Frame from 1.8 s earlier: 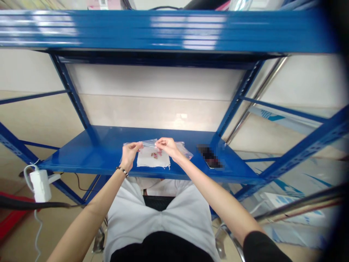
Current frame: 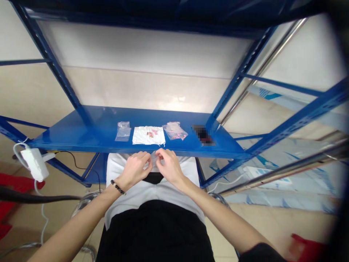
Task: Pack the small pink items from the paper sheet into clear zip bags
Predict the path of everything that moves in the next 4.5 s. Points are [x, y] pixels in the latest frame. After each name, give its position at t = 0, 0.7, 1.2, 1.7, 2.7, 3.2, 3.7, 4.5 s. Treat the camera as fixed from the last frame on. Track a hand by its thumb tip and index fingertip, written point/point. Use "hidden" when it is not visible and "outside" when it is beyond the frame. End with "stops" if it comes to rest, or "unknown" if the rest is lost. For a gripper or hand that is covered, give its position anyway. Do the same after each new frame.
small clear zip bag: [154, 161] [150, 151] [125, 130] stops
small clear zip bag: hidden hidden hidden hidden [177, 123] [156, 162] [157, 166] [153, 167]
left hand: [150, 162]/[150, 163] [149, 153]/[155, 157] [124, 137]/[128, 143] [131, 147]/[135, 141] [138, 149]/[141, 138] [156, 160]/[156, 163] [155, 162]/[155, 166] [156, 166]/[153, 170]
right hand: [159, 160]/[155, 157] [155, 149]/[155, 150] [131, 121]/[133, 124] [144, 124]/[143, 119] [183, 120]/[182, 116] [160, 159]/[161, 155] [156, 161]/[154, 161] [153, 165]/[154, 166]

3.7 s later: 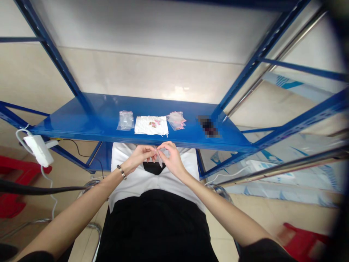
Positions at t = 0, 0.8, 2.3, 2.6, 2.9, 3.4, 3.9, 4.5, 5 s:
small clear zip bag: [160, 156] [156, 157] [160, 158] [158, 162] [157, 159] [158, 156] [159, 153] [160, 147] [158, 146]
left hand: [158, 153]/[158, 156] [159, 157]/[156, 160] [157, 159]/[160, 162] [159, 160]/[160, 163] [153, 159]/[155, 161] [154, 157]/[153, 160] [154, 158]/[154, 161] [155, 148]/[158, 148] [153, 147]/[153, 147]
right hand: [159, 151]/[158, 151] [156, 155]/[157, 157] [162, 158]/[162, 158] [162, 160]/[164, 163] [161, 158]/[162, 160] [162, 155]/[159, 151] [165, 157]/[161, 149] [167, 148]/[167, 141] [167, 149]/[170, 137]

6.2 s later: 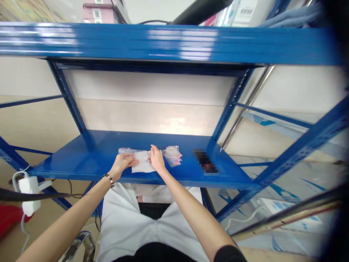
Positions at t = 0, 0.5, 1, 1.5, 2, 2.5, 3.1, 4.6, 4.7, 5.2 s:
small clear zip bag: [140, 155] [141, 156] [141, 155] [145, 150] [146, 148] [137, 139] [117, 159] [121, 152] stops
left hand: [137, 156]/[135, 155] [138, 155]/[136, 154] [141, 152]/[139, 151] [143, 148]/[144, 143] [144, 148]/[147, 140] [131, 138]/[132, 132] [112, 161]/[110, 161] [126, 164]/[125, 157] [126, 162]/[124, 157] [138, 178]/[143, 169]
right hand: [153, 147]/[150, 144] [152, 147]/[149, 145] [151, 148]/[148, 146] [151, 149]/[148, 148] [152, 148]/[150, 146] [153, 148]/[150, 145] [153, 148]/[150, 145] [154, 147]/[151, 144] [155, 147]/[151, 144] [165, 146]/[162, 144]

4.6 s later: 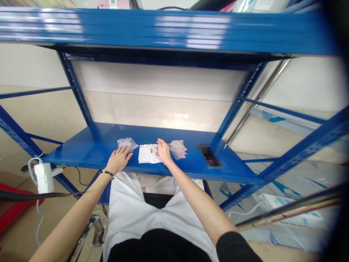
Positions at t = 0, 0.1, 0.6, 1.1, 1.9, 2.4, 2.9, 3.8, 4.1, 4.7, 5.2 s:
small clear zip bag: hidden hidden hidden [176, 148] [163, 191] [160, 189] [160, 188] [159, 191] [160, 190] [163, 188] [162, 188]
left hand: [133, 156]/[132, 150] [133, 154]/[131, 150] [146, 169]/[150, 161] [150, 173]/[154, 162] [161, 187]/[160, 192] [163, 188]/[159, 191] [164, 186]/[161, 190] [157, 192]/[158, 196] [157, 191]/[158, 194] [159, 189]/[159, 191] [161, 183]/[157, 194]
right hand: [160, 142]/[157, 139] [161, 141]/[157, 139] [170, 141]/[168, 139] [178, 140]/[176, 141] [164, 180]/[162, 183] [161, 182]/[161, 186] [160, 180]/[160, 183] [162, 191]/[161, 191] [162, 190]/[162, 190] [163, 188]/[161, 181] [161, 185]/[160, 179]

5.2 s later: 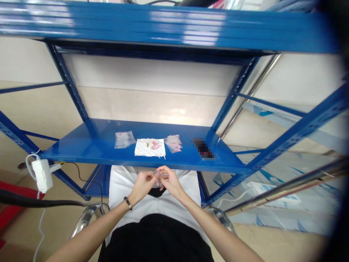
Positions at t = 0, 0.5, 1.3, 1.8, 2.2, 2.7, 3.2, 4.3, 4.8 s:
small clear zip bag: [159, 178] [161, 174] [142, 142] [138, 143] [139, 138] [142, 134] [144, 133] [146, 133] [148, 133]
left hand: [158, 173]/[154, 184] [153, 170]/[155, 173] [136, 143]/[137, 145] [134, 142]/[134, 143] [136, 138]/[136, 140] [140, 133]/[140, 135] [144, 129]/[142, 135] [144, 130]/[145, 132] [145, 130]/[149, 130]
right hand: [158, 176]/[157, 170] [166, 166]/[171, 155] [162, 143]/[164, 133] [156, 135]/[153, 132] [154, 136]/[152, 131] [155, 137]/[152, 131] stops

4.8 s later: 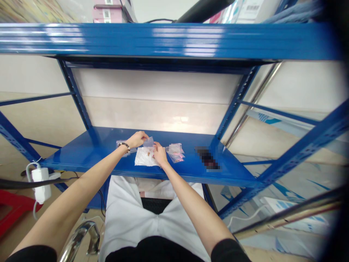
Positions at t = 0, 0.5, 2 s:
small clear zip bag: [148, 143] [147, 143] [124, 148]
left hand: [145, 139]/[149, 139] [142, 140]/[148, 137] [120, 154]/[120, 148]

